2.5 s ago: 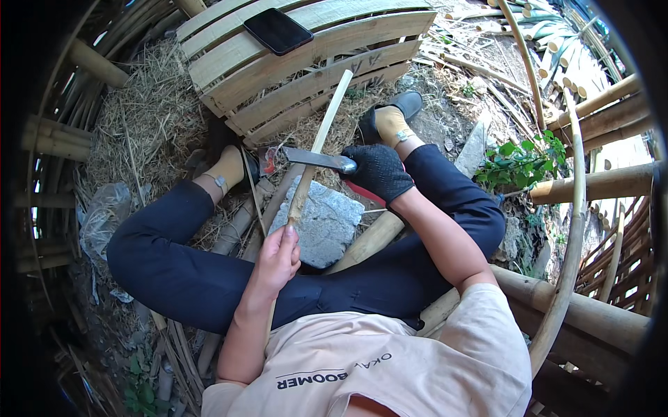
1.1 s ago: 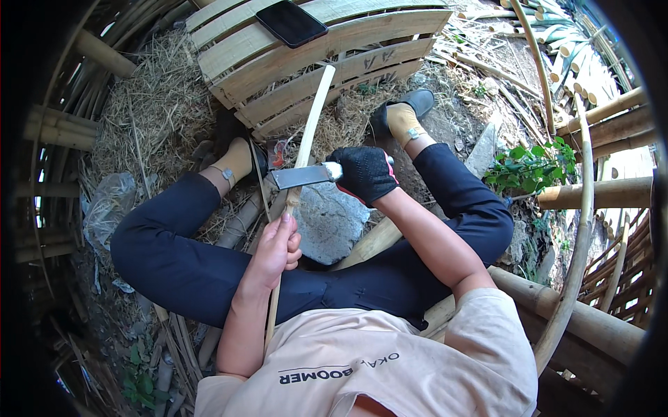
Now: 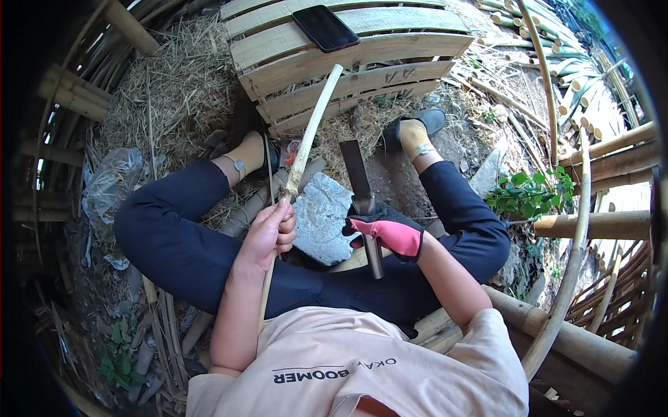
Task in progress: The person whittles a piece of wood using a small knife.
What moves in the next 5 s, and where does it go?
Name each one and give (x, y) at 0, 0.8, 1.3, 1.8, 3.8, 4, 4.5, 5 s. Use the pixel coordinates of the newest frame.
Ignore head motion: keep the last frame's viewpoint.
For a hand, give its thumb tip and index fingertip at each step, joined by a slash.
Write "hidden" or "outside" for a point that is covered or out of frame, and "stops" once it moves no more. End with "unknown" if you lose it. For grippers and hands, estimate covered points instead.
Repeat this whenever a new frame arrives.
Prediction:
long pale bamboo strip: (291, 190) (300, 187) (304, 195) (302, 194) (304, 196) (300, 206) (300, 200) (301, 205)
flat-bladed metal knife: (361, 194) (333, 178) (325, 185) (322, 182) (324, 177) (352, 157) (320, 186) (335, 178)
left hand: (285, 199)/(283, 218) (294, 197)/(297, 218) (297, 201)/(301, 222) (295, 200)/(299, 220) (298, 208)/(301, 226) (294, 211)/(298, 230) (296, 209)/(298, 229) (295, 216)/(297, 235)
right hand: (349, 219)/(341, 226) (337, 196)/(348, 187) (343, 199)/(349, 193) (338, 194)/(343, 188) (342, 184)/(346, 183) (363, 172)/(365, 170) (335, 197)/(341, 192) (348, 182)/(352, 181)

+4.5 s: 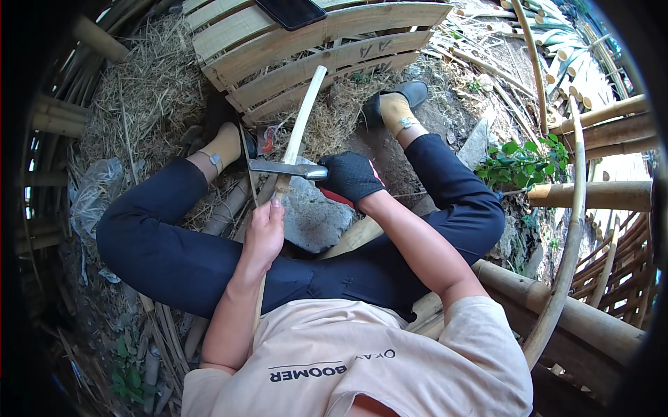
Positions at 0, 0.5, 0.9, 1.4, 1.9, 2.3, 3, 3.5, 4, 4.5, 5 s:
long pale bamboo strip: (281, 188) (282, 193) (286, 189) (285, 188) (287, 194) (286, 198) (283, 220) (293, 240) (291, 241) (290, 252) (287, 247)
flat-bladed metal knife: (301, 171) (316, 161) (336, 141) (303, 174) (337, 136) (321, 153) (336, 132) (349, 133) (340, 143) (356, 129) (368, 118)
left hand: (277, 198)/(282, 218) (276, 205)/(281, 225) (280, 203)/(288, 225) (278, 201)/(285, 221) (282, 210)/(284, 228) (283, 210)/(284, 229) (282, 235)/(279, 255) (290, 254)/(286, 271) (291, 255)/(288, 275) (287, 270)/(286, 288) (283, 258)/(286, 279)
right hand: (318, 181)/(324, 175) (330, 164)/(334, 162) (343, 154)/(349, 151) (321, 181)/(323, 175) (346, 151)/(351, 149) (333, 163)/(337, 159) (347, 151)/(351, 145) (360, 148)/(362, 144) (354, 154)/(358, 148) (374, 141)/(375, 137) (374, 134)/(382, 130)

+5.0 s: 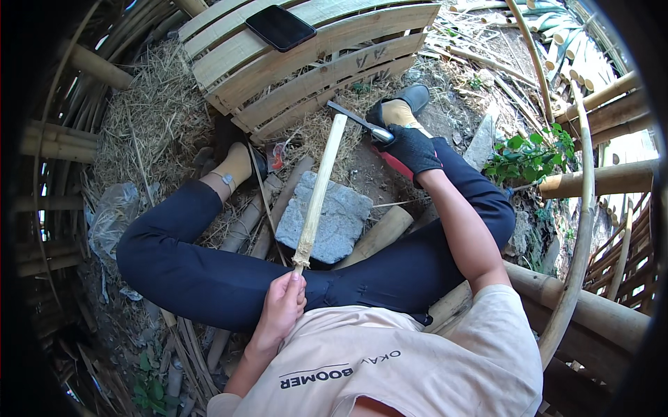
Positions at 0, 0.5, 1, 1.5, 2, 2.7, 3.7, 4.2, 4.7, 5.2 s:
long pale bamboo strip: (301, 260) (301, 262) (294, 249) (300, 207) (299, 212) (303, 215) stops
flat-bladed metal knife: (371, 127) (356, 147) (364, 135) (327, 182) (327, 185) (352, 142) (339, 157) (325, 177) (331, 171) (353, 141)
left hand: (297, 271)/(301, 290) (298, 274)/(300, 292) (290, 263)/(294, 282) (296, 222)/(300, 240) (295, 226)/(297, 243) (298, 231)/(301, 246) stops
right hand: (378, 143)/(385, 137) (366, 160)/(376, 153) (368, 154)/(378, 147) (337, 196)/(345, 186) (340, 186)/(343, 182) (361, 155)/(368, 154) (354, 163)/(358, 159) (336, 189)/(344, 183) (348, 178)/(351, 172) (361, 155)/(368, 153)

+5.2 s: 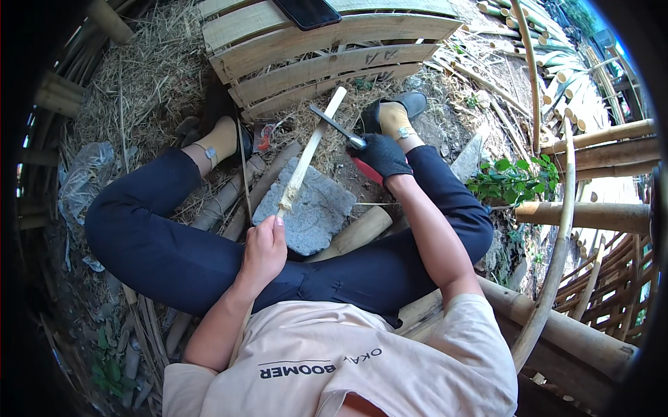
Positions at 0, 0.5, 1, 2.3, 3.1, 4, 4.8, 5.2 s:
flat-bladed metal knife: (348, 134) (321, 158) (336, 142) (332, 148) (320, 169) (362, 126) (326, 151) (360, 129)
left hand: (282, 219)/(278, 231) (280, 219)/(278, 230) (282, 220)/(279, 232) (285, 218)/(278, 235) (280, 210)/(281, 231) (292, 219)/(284, 235) (297, 226)/(279, 237) (298, 227)/(282, 240)
right hand: (353, 150)/(360, 149) (336, 169)/(341, 164) (343, 159)/(350, 157) (341, 163)/(347, 159) (333, 185)/(339, 168) (363, 142)/(370, 141) (341, 162)/(342, 160) (365, 145)/(368, 142)

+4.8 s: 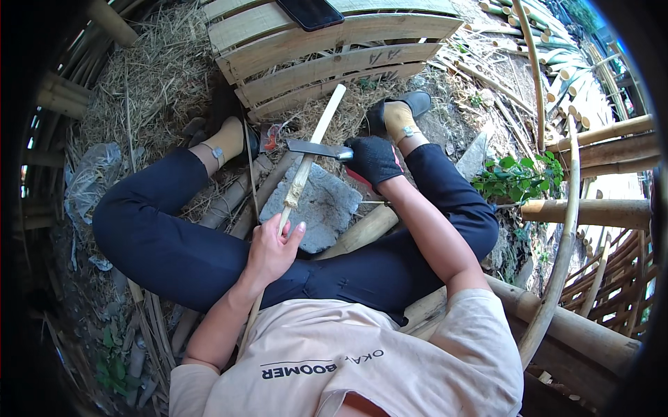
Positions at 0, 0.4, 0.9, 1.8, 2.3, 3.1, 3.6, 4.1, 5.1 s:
flat-bladed metal knife: (331, 151) (365, 129) (324, 164) (344, 141) (330, 152) (368, 122) (331, 154) (366, 126) (332, 154)
left hand: (303, 224)/(286, 236) (304, 225)/(289, 238) (285, 213)/(285, 233) (287, 212)/(287, 230) (286, 213)/(287, 231) (292, 222)/(289, 242) (288, 214)/(288, 234) (295, 224)/(289, 241) (295, 219)/(285, 233)
right hand: (346, 161)/(347, 159) (370, 145)/(373, 142) (336, 172)/(339, 168) (358, 148)/(361, 146) (347, 159)/(349, 155) (377, 132)/(381, 135) (340, 165)/(344, 162) (372, 143)/(375, 143) (347, 165)/(348, 161)

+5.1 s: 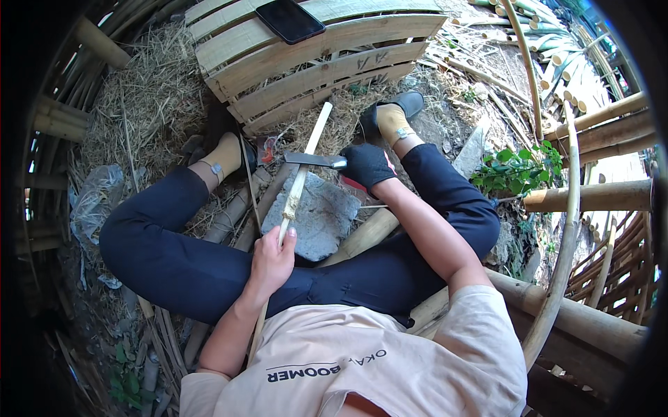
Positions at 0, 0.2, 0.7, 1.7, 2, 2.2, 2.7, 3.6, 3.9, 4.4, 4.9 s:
long pale bamboo strip: (288, 213) (288, 213) (290, 214) (301, 238) (298, 232) (299, 230) (301, 233) (294, 224) (293, 220) (293, 212) (296, 213)
flat-bladed metal knife: (327, 162) (333, 153) (313, 172) (352, 123) (378, 115) (391, 108) (366, 128) (351, 144) (330, 170) (329, 174) (350, 144)
left hand: (294, 229)/(286, 243) (292, 228)/(286, 243) (293, 227)/(288, 244) (295, 246)/(292, 267) (293, 242)/(291, 264) (293, 241)/(291, 263) (297, 247)/(293, 263) (288, 235)/(290, 256) (287, 230)/(289, 250) (287, 222)/(290, 242) (289, 225)/(293, 244)
right hand: (343, 171)/(344, 167) (348, 164)/(350, 161) (339, 175)/(338, 172) (364, 141)/(368, 140) (377, 132)/(385, 130) (381, 127)/(388, 127) (373, 139)/(377, 137) (354, 160)/(361, 152) (342, 179)/(349, 171) (344, 180)/(346, 178) (353, 158)/(357, 154)

